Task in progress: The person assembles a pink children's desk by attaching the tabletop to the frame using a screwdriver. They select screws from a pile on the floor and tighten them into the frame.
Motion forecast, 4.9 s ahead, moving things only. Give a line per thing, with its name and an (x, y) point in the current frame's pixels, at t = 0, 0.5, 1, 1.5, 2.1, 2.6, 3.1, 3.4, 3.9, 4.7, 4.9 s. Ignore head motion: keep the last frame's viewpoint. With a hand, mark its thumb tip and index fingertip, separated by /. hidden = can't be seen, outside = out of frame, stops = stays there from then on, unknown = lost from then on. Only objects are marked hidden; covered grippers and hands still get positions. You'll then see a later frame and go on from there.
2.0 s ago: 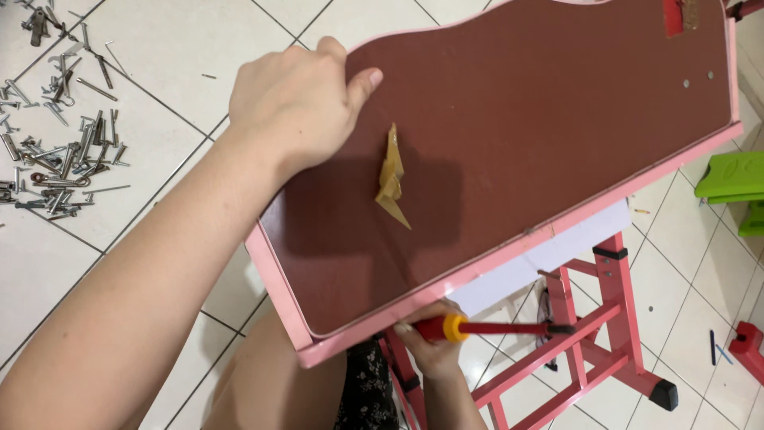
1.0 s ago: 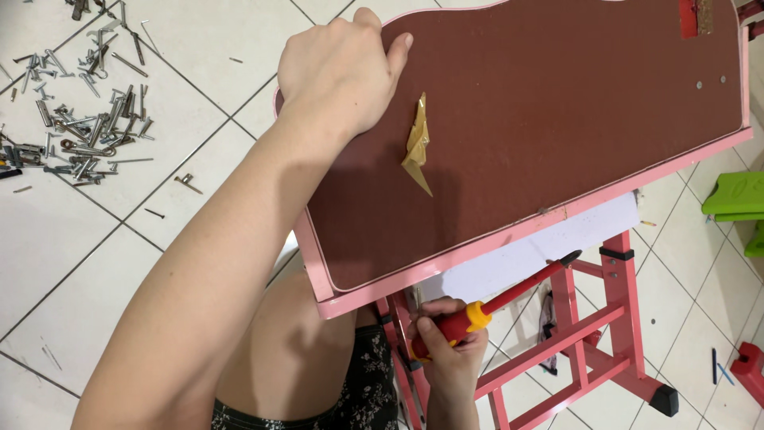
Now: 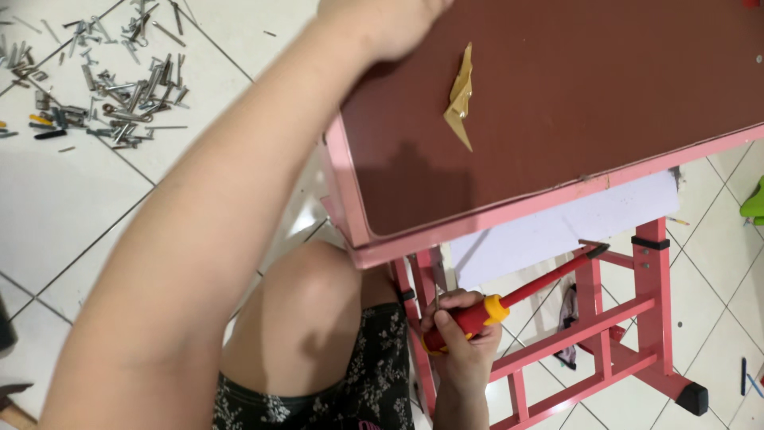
red and yellow screwdriver: (504, 303) (461, 302) (461, 302) (452, 294) (448, 292) (440, 288) (442, 285) (440, 312) (412, 371) stops
long silver screw: (438, 297) hidden hidden hidden (382, 275) (377, 274) (379, 271) (377, 273) (376, 277) stops
left hand: outside/(426, 6) (356, 73)/(362, 90) (347, 78)/(358, 92) (333, 142)/(324, 120) (375, 289)/(386, 285) (371, 283)/(382, 284) (372, 279)/(382, 281) (375, 281)/(385, 278) (374, 283)/(386, 282) stops
right hand: (437, 317)/(447, 305) (403, 315)/(411, 306) (403, 314)/(409, 307) (391, 306)/(397, 300) (387, 298)/(394, 294) (383, 293)/(391, 290) (385, 295)/(393, 289) (398, 326)/(402, 320) (409, 407)/(418, 375) (406, 398)/(426, 369) (404, 398)/(424, 369)

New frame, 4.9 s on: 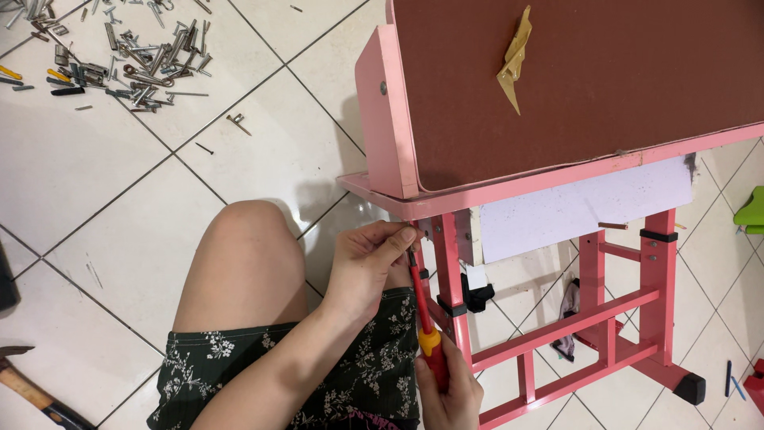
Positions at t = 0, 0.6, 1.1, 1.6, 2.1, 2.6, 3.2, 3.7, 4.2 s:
left hand: (408, 232)/(419, 235) (412, 233)/(420, 233) (409, 231)/(416, 230) (404, 231)/(417, 229) (404, 231)/(416, 229) (400, 224)/(407, 234) (403, 241)/(418, 247) (355, 194)/(371, 205) outside
right hand: (421, 361)/(441, 333) (422, 358)/(443, 331) (427, 362)/(429, 330) (444, 363)/(411, 347) (429, 358)/(439, 338) (423, 362)/(422, 340) (421, 368)/(421, 346) (429, 372)/(424, 350) (422, 370)/(420, 347)

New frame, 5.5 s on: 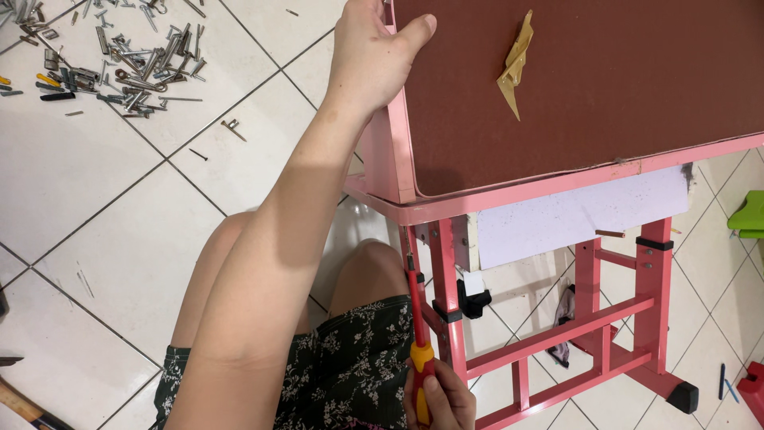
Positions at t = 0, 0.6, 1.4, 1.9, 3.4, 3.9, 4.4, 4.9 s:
left hand: (427, 21)/outside (430, 19)/outside (425, 23)/(416, 4) (424, 27)/(410, 1) (423, 26)/outside (423, 28)/(408, 10) (420, 26)/(407, 1) (419, 26)/outside
right hand: (431, 374)/(414, 360) (449, 369)/(419, 374) (432, 374)/(447, 355) (430, 383)/(436, 358) (435, 384)/(424, 365) (449, 380)/(420, 370) (452, 376)/(419, 370) (430, 390)/(453, 374)

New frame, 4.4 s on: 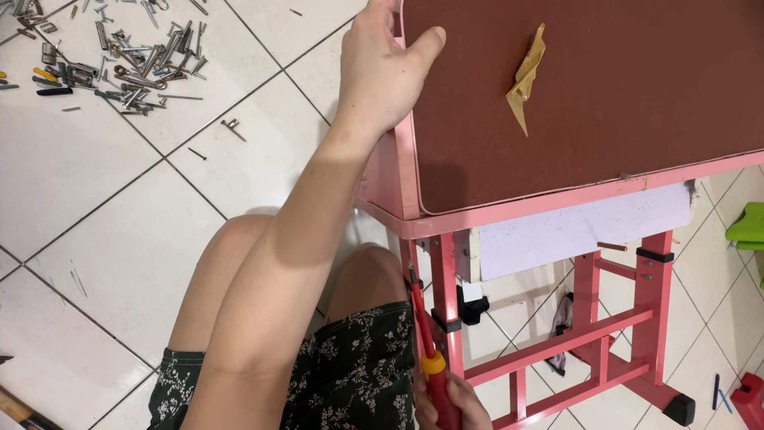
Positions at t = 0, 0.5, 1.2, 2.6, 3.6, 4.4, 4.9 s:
left hand: (436, 31)/(423, 5) (435, 31)/(425, 0) (434, 32)/outside (433, 32)/outside (432, 34)/outside (429, 37)/outside (426, 40)/outside
right hand: (453, 380)/(420, 374) (431, 393)/(454, 377) (446, 379)/(433, 362) (453, 375)/(423, 363) (432, 384)/(442, 364) (445, 398)/(437, 361) (442, 383)/(454, 364)

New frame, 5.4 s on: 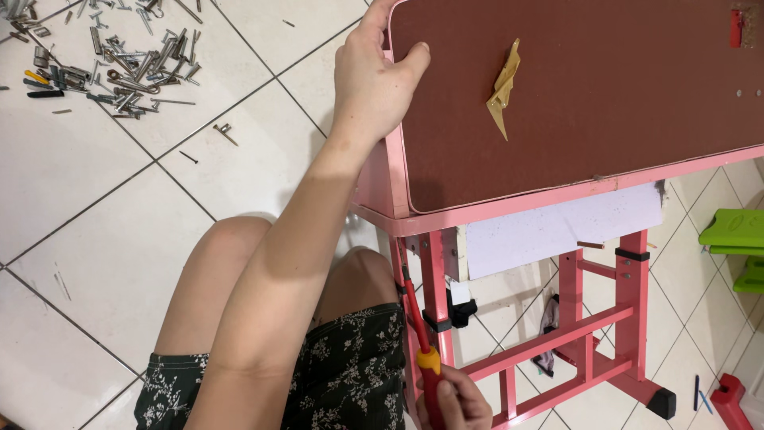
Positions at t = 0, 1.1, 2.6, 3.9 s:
right hand: (446, 383)/(434, 370) (436, 384)/(432, 372) (449, 381)/(431, 371) (430, 391)/(444, 374)

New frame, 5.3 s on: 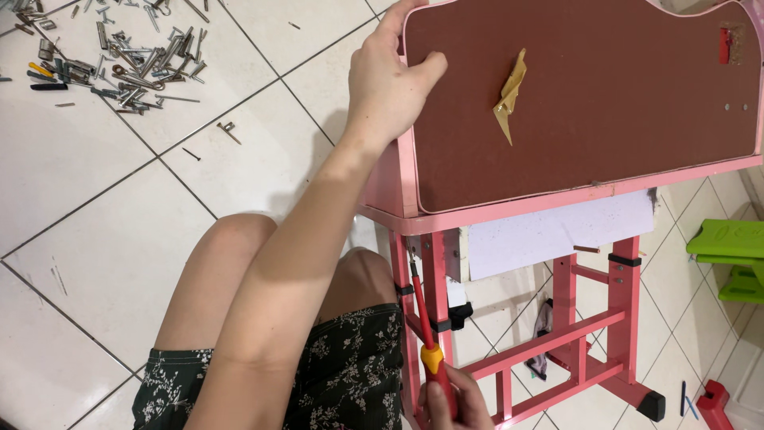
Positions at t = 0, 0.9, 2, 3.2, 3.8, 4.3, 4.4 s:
red and yellow screwdriver: (430, 346) (428, 346) (422, 333) (425, 347) (422, 337) (431, 342) (437, 341)
left hand: (433, 63)/(424, 6) (433, 60)/(424, 4) (432, 50)/(413, 1) (410, 95)/(395, 63) (411, 79)/(398, 56) (414, 84)/(408, 95) (413, 82)/(407, 94)
right hand: (439, 384)/(444, 368) (433, 386)/(445, 368) (416, 373)/(428, 361) (419, 378)/(444, 372) (410, 371)/(435, 363) (449, 372)/(421, 364) (439, 384)/(433, 355)

